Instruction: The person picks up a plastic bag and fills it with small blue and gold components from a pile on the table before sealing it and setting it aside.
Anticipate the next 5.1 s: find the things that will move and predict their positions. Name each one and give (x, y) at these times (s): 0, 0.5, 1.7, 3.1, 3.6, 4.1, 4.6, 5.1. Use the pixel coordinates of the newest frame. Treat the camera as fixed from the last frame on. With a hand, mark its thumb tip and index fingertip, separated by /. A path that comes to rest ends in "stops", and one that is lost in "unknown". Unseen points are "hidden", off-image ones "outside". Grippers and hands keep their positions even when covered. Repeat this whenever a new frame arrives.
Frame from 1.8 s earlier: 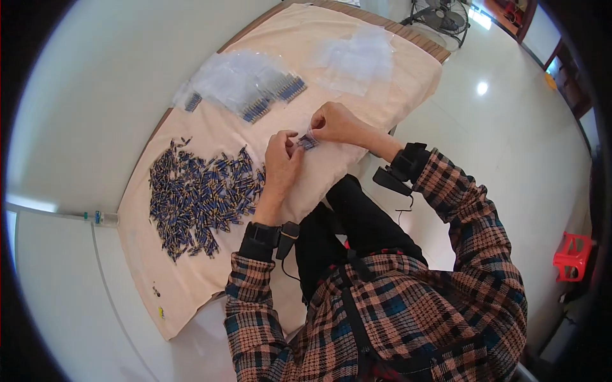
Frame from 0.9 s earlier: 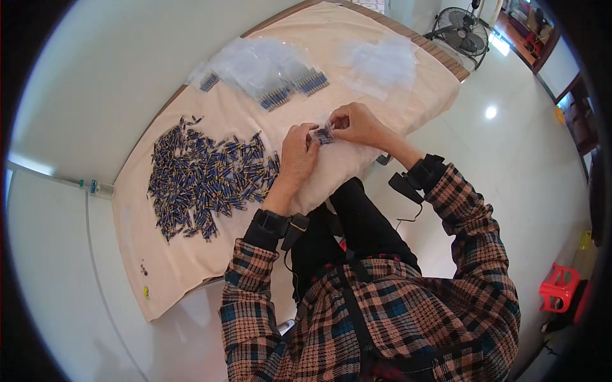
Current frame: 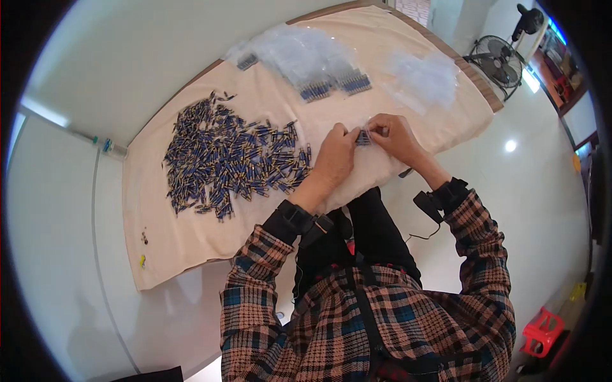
left hand: (352, 143)/(360, 128) (351, 147)/(355, 133) (264, 164)/(259, 148) (290, 190)/(290, 173) (283, 186)/(283, 174) (251, 160)/(243, 146) (269, 169)/(264, 152) (262, 154)/(260, 152)
right hand: (371, 135)/(370, 131) (373, 132)/(370, 131) (277, 157)/(272, 140) (297, 152)/(290, 141) (307, 181)/(300, 171) (280, 144)/(279, 130) (277, 163)/(275, 152) (274, 150)/(272, 148)

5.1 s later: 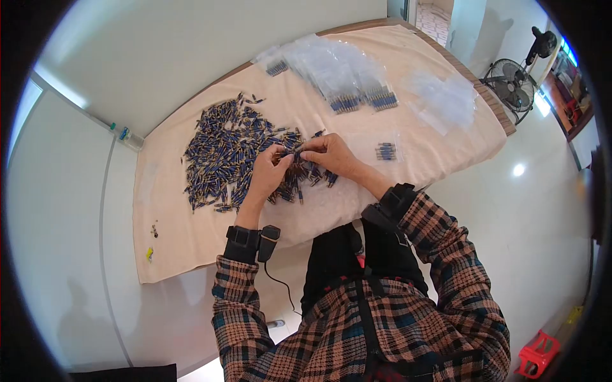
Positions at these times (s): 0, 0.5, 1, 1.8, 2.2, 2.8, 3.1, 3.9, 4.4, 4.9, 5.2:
small bunch of blue and gold components: (295, 153) (297, 154) (293, 155) (303, 155) (300, 155) (326, 158) (359, 152) (401, 139) (387, 142) stops
left hand: (292, 158)/(289, 156) (292, 161)/(290, 156) (296, 160)/(295, 152) (298, 160)/(301, 155) (294, 159)/(297, 156) (317, 158)/(321, 156) (350, 153)/(352, 151) (370, 170)/(374, 159) (368, 169)/(371, 158) (369, 169)/(374, 155) (369, 170)/(376, 155)
right hand: (304, 156)/(301, 154) (307, 158)/(303, 152) (300, 156)/(299, 149) (308, 160)/(307, 153) (306, 161)/(304, 157) (332, 165)/(330, 161) (370, 154)/(365, 150) (408, 138)/(406, 140) (397, 140)/(396, 138) stops

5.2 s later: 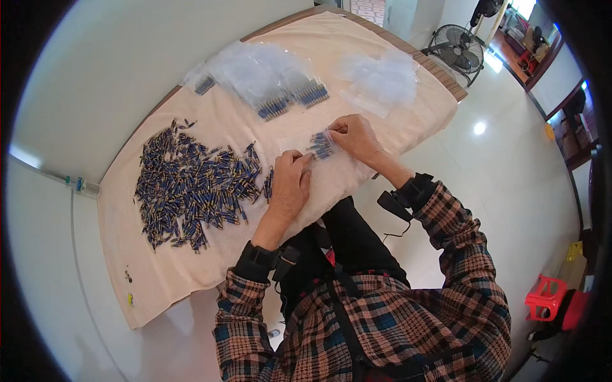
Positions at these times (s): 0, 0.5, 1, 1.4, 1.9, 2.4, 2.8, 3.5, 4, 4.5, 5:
small bunch of blue and gold components: hidden hidden hidden hidden (265, 186) (265, 185) (269, 180) (304, 166) (321, 171) (342, 155) (339, 132)
left hand: (306, 174)/(310, 157) (306, 174)/(311, 156) (306, 175)/(312, 157) (282, 174)/(287, 161) (273, 195)/(261, 196) (275, 192)/(265, 192) (277, 187)/(269, 184) (293, 165)/(294, 167) (316, 170)/(317, 170) (329, 161)/(328, 156) (317, 163)/(317, 146)
right hand: (330, 133)/(332, 132) (329, 133)/(331, 132) (329, 138)/(330, 135) (333, 136)/(330, 133) (289, 178)/(285, 174) (289, 178)/(288, 174) (292, 178)/(290, 174) (313, 168)/(307, 162) (333, 170)/(325, 169) (356, 152)/(350, 149) (346, 125)/(345, 128)

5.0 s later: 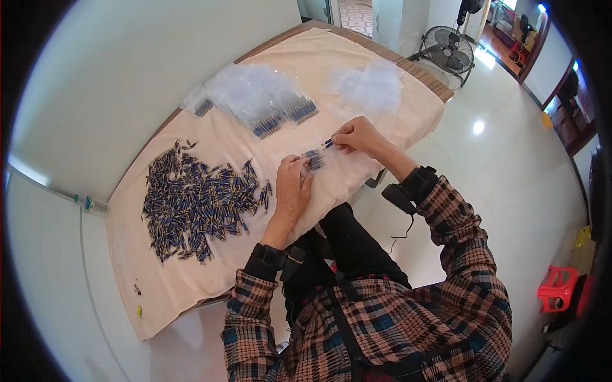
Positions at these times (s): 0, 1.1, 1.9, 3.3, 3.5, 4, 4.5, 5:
clear plastic bag of blue and gold components: (307, 161) (309, 158) (307, 158) (310, 172) (310, 173) (311, 174) (313, 182) (316, 182)
small bunch of blue and gold components: (328, 144) (314, 146) hidden hidden hidden hidden hidden hidden
left hand: (308, 175)/(307, 158) (310, 179)/(310, 162) (308, 181)/(311, 163) (296, 158)/(296, 153) (297, 160)/(296, 158) (295, 166)/(298, 164) (298, 174)/(300, 172) (302, 174)/(302, 169)
right hand: (333, 137)/(333, 140) (319, 143)/(319, 145) (317, 143)/(316, 141) (319, 152)/(314, 148) (318, 154)/(312, 153) (320, 155)/(308, 153) (319, 163)/(311, 164) (326, 163)/(317, 164)

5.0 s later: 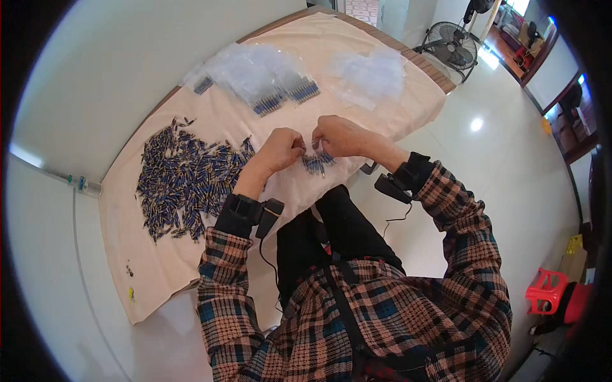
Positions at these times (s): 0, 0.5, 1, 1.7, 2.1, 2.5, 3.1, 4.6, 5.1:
clear plastic bag of blue and gold components: (316, 161) (318, 162) (318, 156) (316, 148) (282, 143) (150, 129) (197, 80) stops
left hand: (302, 152)/(302, 148) (302, 151)/(304, 149) (303, 153)/(299, 153) (306, 152)/(299, 124) (275, 147)/(282, 140) (140, 124)/(151, 120) (193, 79)/(197, 77) (266, 221)/(270, 213) (256, 252)/(260, 244)
right hand: (327, 143)/(317, 143) (327, 145)/(323, 145) (321, 135)/(321, 136) (326, 133)/(321, 133) (298, 125)/(282, 116) (333, 144)/(321, 125) (333, 154)/(324, 138) (347, 117)/(343, 107) (271, 193)/(259, 182)

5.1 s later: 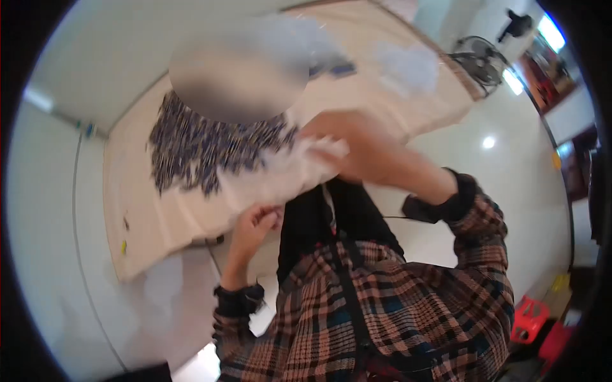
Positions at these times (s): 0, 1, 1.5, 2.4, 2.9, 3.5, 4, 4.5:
empty clear plastic bag: hidden hidden hidden hidden hidden (407, 93) (358, 114) (320, 149)
left hand: (272, 215)/(277, 208) (336, 209)/(340, 207) (325, 202)/(331, 200) (307, 268)/(308, 260) (302, 263)/(300, 262) (287, 119)/(284, 121) (335, 127)/(334, 124) (308, 151)/(310, 150)
right hand: (315, 147)/(304, 134) (422, 82)/(421, 74) (393, 97)/(403, 76) (330, 216)/(322, 206) (342, 204)/(333, 194) (389, 100)/(393, 88) (382, 106)/(374, 99) (283, 227)/(260, 184)

